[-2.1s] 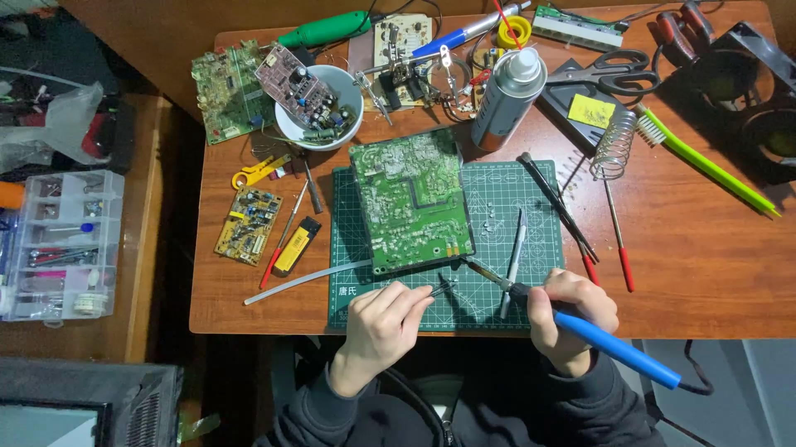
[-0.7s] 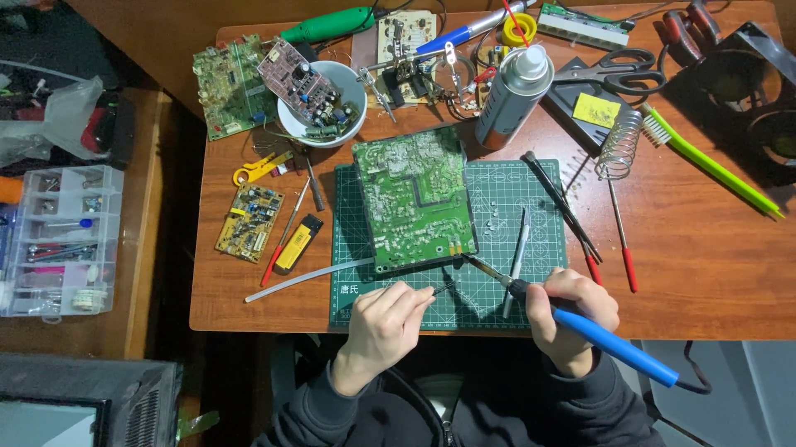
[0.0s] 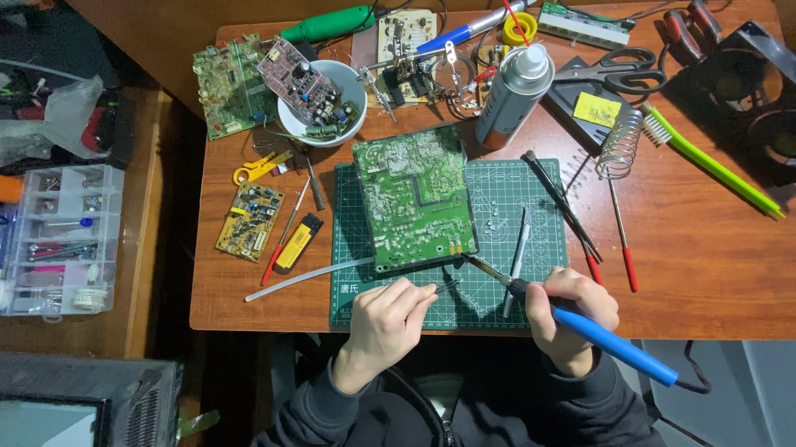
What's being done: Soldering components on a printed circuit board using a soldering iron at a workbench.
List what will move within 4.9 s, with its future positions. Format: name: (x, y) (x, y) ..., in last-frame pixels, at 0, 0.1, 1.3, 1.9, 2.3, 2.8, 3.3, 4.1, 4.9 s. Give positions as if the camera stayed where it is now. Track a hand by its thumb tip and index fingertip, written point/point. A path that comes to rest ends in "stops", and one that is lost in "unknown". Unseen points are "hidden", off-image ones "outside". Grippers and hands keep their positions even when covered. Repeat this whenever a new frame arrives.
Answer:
black curved tweezers: (435, 289) (435, 289) (434, 288) (431, 265) stops
left hand: (435, 293)/(430, 296) (435, 292)/(429, 296) (436, 292)/(429, 295) (431, 273)/(427, 269) stops

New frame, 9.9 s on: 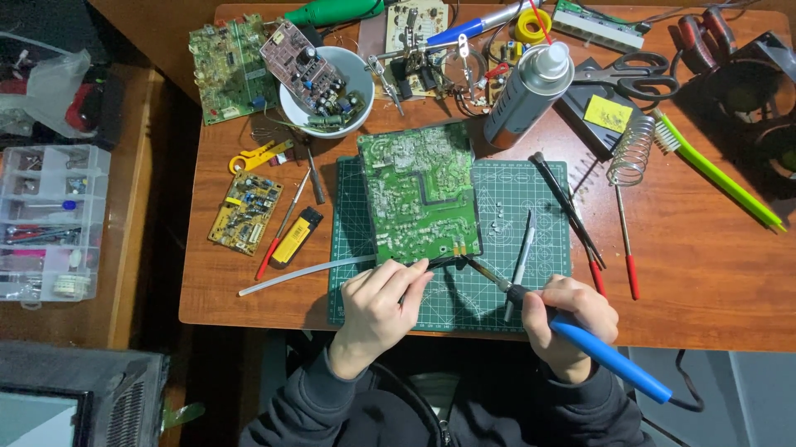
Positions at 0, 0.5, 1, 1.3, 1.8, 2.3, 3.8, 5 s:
black curved tweezers: (428, 263) (427, 262) (425, 261) (423, 261) (422, 261) (422, 261) (383, 254) (388, 253)
left hand: (431, 271)/(426, 263) (429, 270)/(426, 262) (427, 270)/(424, 262) (425, 269)/(422, 263) (423, 271)/(420, 261) (423, 271)/(420, 261) (411, 254)/(377, 263) (422, 261)/(381, 256)

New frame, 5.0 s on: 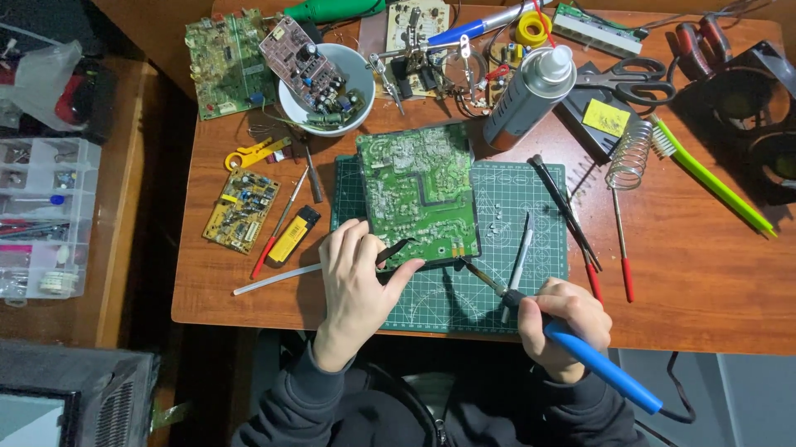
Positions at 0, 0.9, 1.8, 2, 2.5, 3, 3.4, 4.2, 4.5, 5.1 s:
black curved tweezers: (387, 253) (389, 261) (393, 279) (394, 279) (393, 280) (392, 280) (391, 282) stops
left hand: (421, 262)/(380, 256) (422, 265)/(379, 264) (423, 269)/(380, 274) (424, 270)/(381, 275) (424, 270)/(381, 275) (423, 272)/(378, 276) stops

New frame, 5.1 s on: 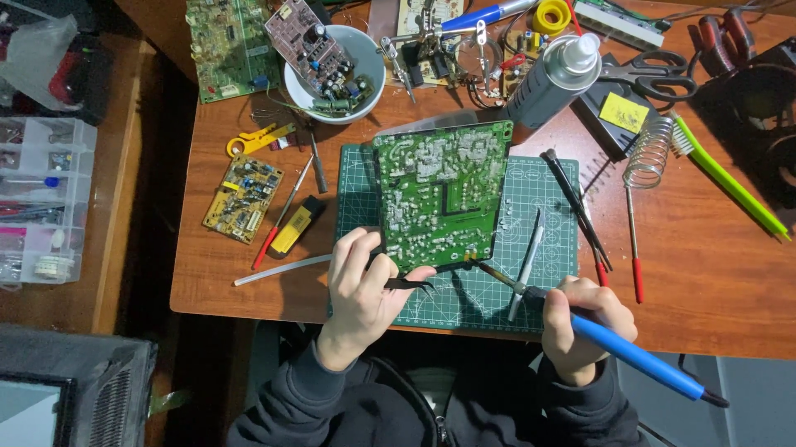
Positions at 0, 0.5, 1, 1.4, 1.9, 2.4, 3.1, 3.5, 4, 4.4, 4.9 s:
blue-handled soldering iron: (588, 329) (588, 330) (591, 330) (590, 332) (585, 339) (574, 341) (578, 341) (573, 339) (581, 335) (586, 327) (585, 324)
black curved tweezers: (399, 284) (398, 282) (397, 279) (396, 275) (394, 265) (394, 265) (392, 263) stops
large green circuit board: (440, 196) (439, 196) (437, 194) (434, 192) (426, 189) stops
left hand: (433, 271)/(386, 278) (433, 270)/(386, 277) (431, 268)/(385, 276) (431, 265)/(384, 275) (427, 263)/(381, 272) stops
right hand: (552, 290)/(558, 306) (551, 290)/(557, 304) (555, 293)/(560, 304) (556, 294)/(561, 308) (549, 299)/(553, 315) (531, 302)/(542, 318) (544, 299)/(552, 318) (534, 298)/(541, 315) (548, 293)/(551, 309) (549, 287)/(554, 303) (547, 283)/(554, 299)

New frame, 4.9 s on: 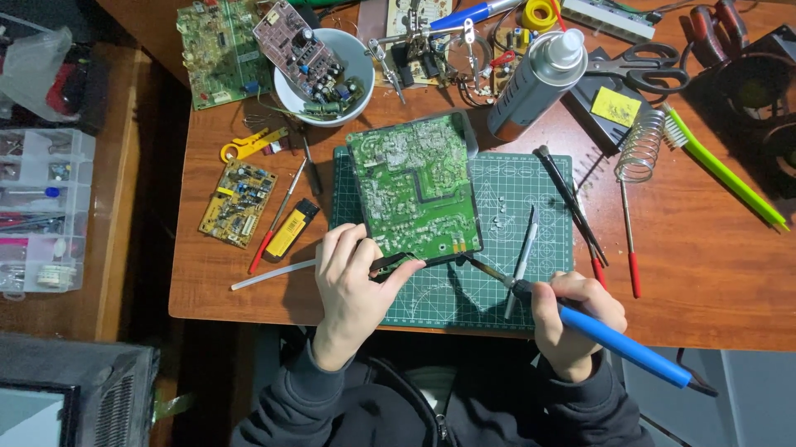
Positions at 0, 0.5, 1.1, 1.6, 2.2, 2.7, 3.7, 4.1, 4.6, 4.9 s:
blue-handled soldering iron: (578, 320) (579, 323) (586, 328) (598, 342) (595, 340) stops
black curved tweezers: (382, 262) (382, 261) (380, 256) (415, 290) (427, 288) (427, 288) (443, 281) stops
left hand: (422, 260)/(374, 270) (423, 261)/(373, 269) (421, 260)/(373, 265) (408, 298)/(399, 305) (423, 293)/(426, 282) (422, 293)/(425, 284) (436, 286)/(439, 276) (439, 285)/(444, 274) (447, 291)/(448, 284) (446, 290)/(447, 284)
right hand: (539, 281)/(547, 296) (543, 283)/(550, 301) (553, 289)/(558, 303) (577, 305)/(577, 314) (571, 303)/(571, 312) (568, 300)/(571, 312) (564, 294)/(570, 309) stops

